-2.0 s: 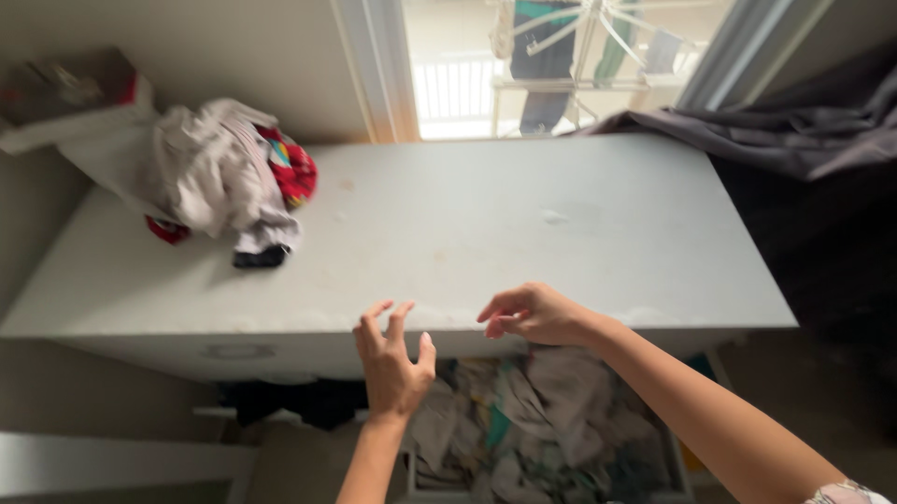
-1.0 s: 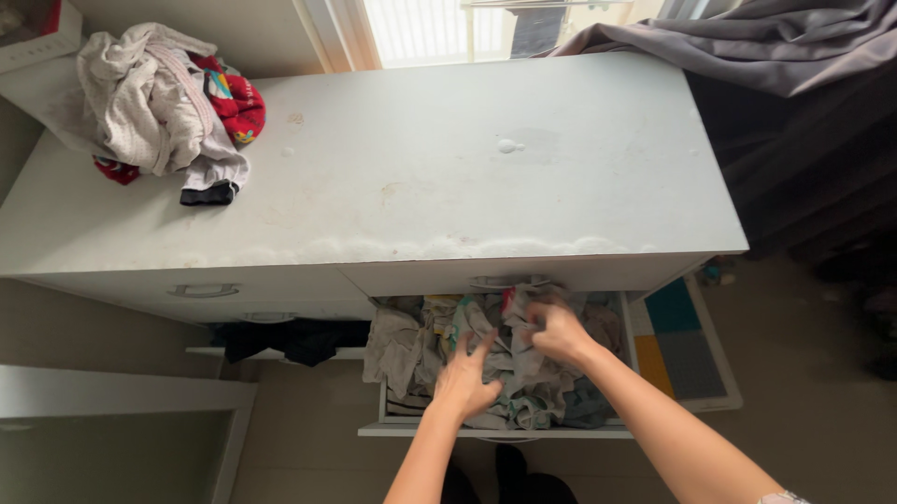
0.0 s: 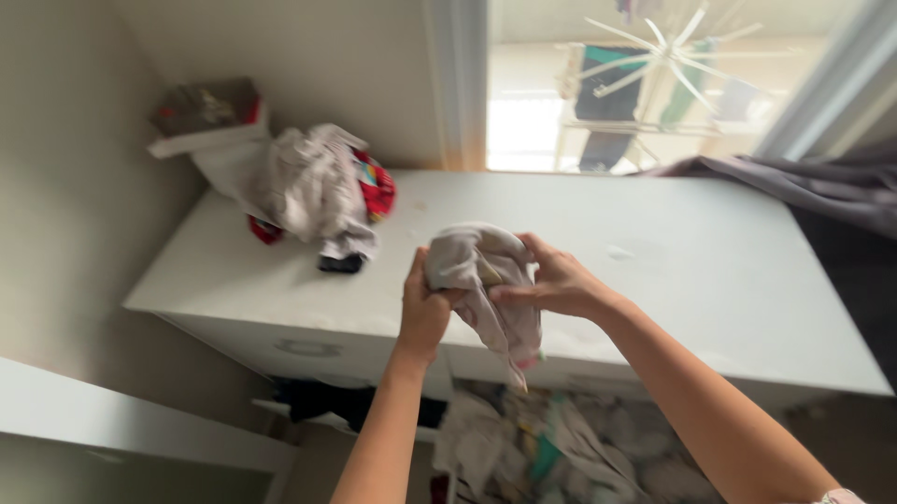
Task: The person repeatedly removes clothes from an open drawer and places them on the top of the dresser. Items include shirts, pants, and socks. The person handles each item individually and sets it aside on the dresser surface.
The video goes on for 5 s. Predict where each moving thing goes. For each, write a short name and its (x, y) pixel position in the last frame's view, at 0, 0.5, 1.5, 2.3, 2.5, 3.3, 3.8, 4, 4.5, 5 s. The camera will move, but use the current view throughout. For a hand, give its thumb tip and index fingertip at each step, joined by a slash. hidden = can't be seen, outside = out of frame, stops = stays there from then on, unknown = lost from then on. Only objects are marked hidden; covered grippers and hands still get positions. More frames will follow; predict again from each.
beige garment with pink print: (485, 287) (297, 149) (304, 185) stops
white garment with mint-green trim: (577, 448) (577, 448) (577, 448) (577, 448) (577, 448) (632, 462) (627, 428) (611, 400) (483, 296) (337, 184)
left hand: (462, 282)/(456, 255) (273, 189)/(224, 154) (320, 244)/(300, 216) outside/(549, 456) outside/(559, 474) outside/(586, 469) (607, 435)/(603, 422) (578, 387)/(594, 377) (435, 278)/(454, 252) (221, 192)/(213, 177)
right hand: (496, 295)/(504, 244) (362, 132)/(358, 124) (415, 227)/(400, 202) (609, 494)/(595, 442) (614, 503)/(605, 446) (660, 437)/(659, 435) (667, 379)/(652, 376) (664, 350)/(642, 339) (515, 356)/(518, 271) (399, 169)/(362, 126)

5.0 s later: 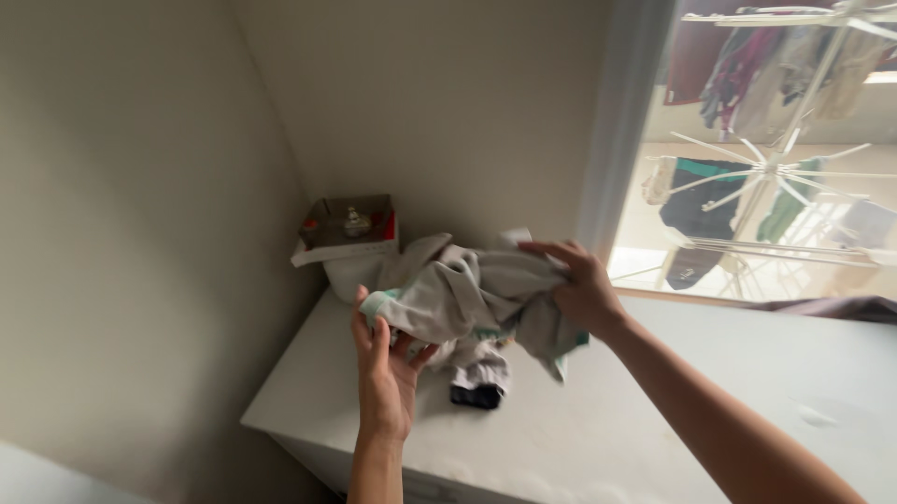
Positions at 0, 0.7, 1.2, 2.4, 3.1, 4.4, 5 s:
white garment with mint-green trim: (469, 294) (430, 281) (437, 257) stops
pale blue-grey garment: outside outside outside outside outside outside (448, 273)
left hand: (384, 320)/(363, 294) (428, 344)/(413, 306) (435, 334)/(414, 295) outside outside outside (410, 306)/(399, 270)
right hand: (559, 292)/(523, 245) (474, 306)/(448, 270) (493, 308)/(484, 280) outside outside outside/(711, 474) (500, 253)/(472, 223)

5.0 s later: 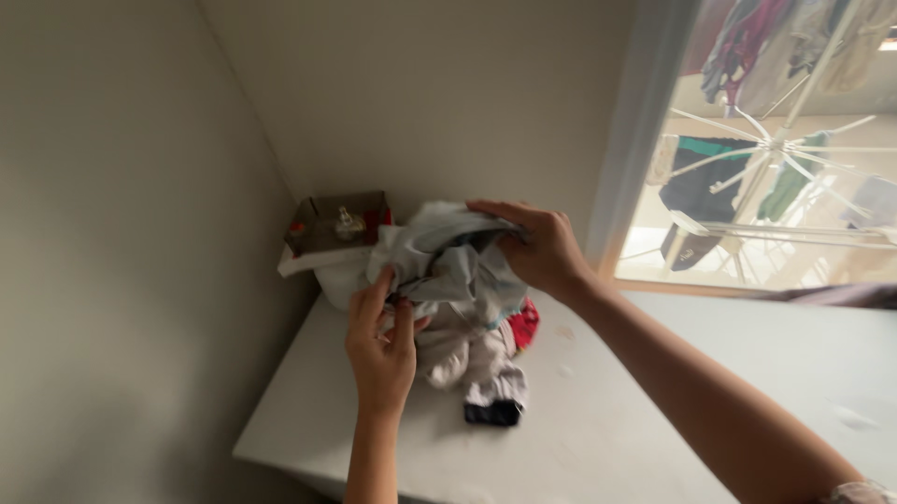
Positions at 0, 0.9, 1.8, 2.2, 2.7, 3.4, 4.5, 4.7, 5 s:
pale blue-grey garment: (448, 263) (435, 269) (414, 263) stops
off-white pants: outside outside outside outside outside outside outside outside (525, 359)
left hand: (407, 304)/(393, 263) (418, 328)/(404, 286) outside outside outside outside outside outside/(690, 473) (480, 356)/(443, 320)
right hand: (508, 240)/(476, 206) (467, 302)/(458, 273) outside outside outside outside outside outside/(782, 478) (589, 422)/(563, 353)

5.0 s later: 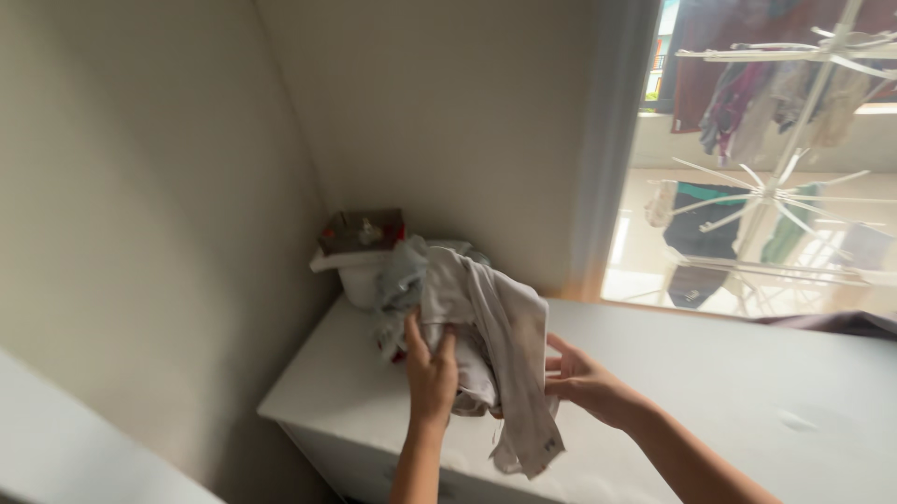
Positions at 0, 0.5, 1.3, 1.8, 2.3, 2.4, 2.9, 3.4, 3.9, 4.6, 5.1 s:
off-white pants: (491, 336) (429, 283) (425, 273) (425, 273) (425, 273) (425, 273) (425, 273) (425, 273) (425, 273) (425, 273) hidden
light grey shirt with teal trim: hidden hidden hidden outside outside outside outside outside outside (567, 424) (429, 275)
left hand: (451, 323)/(427, 298) (434, 314)/(409, 288) (441, 339)/(421, 307) outside/(608, 471) outside outside outside outside outside (552, 423)/(542, 373) (430, 290)/(413, 261)
right hand: (536, 384)/(523, 335) (480, 256)/(471, 242) (523, 329)/(509, 303) (756, 473)/(731, 464) outside outside outside outside outside (582, 449)/(571, 375) (494, 255)/(482, 232)

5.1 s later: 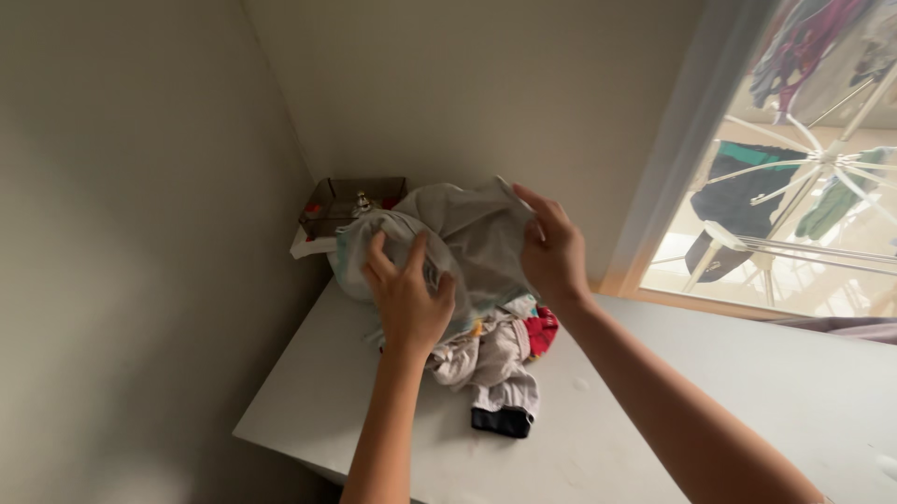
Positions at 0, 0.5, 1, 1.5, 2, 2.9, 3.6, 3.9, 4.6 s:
light grey shirt with teal trim: (442, 252) (438, 264) (423, 262) stops
cream garment with yellow trim: outside outside outside outside outside outside outside outside (478, 251)
left hand: (444, 276)/(423, 237) (462, 299)/(432, 272) (504, 355)/(479, 309) outside outside outside outside outside (491, 300)/(477, 258)
right hand: (528, 233)/(515, 201) (480, 295)/(471, 269) (553, 356)/(544, 305) outside outside outside outside outside (522, 292)/(517, 246)

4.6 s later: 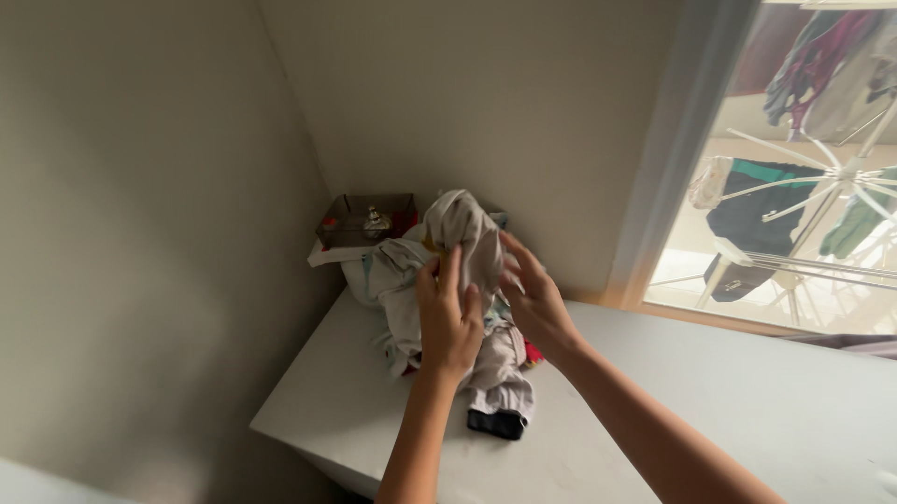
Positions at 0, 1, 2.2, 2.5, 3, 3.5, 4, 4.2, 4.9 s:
cream garment with yellow trim: (462, 245) (463, 270) (463, 270) (463, 270) (463, 270) (463, 270) (463, 270) (463, 270) hidden
white garment with red pattern: outside outside outside outside outside outside outside outside (446, 278)
left hand: (469, 287)/(457, 249) (531, 366)/(517, 325) outside outside outside outside outside outside/(636, 458) (477, 332)/(453, 286)
right hand: (499, 281)/(496, 239) (565, 365)/(543, 326) outside outside outside outside outside outside/(733, 459) (501, 296)/(485, 264)

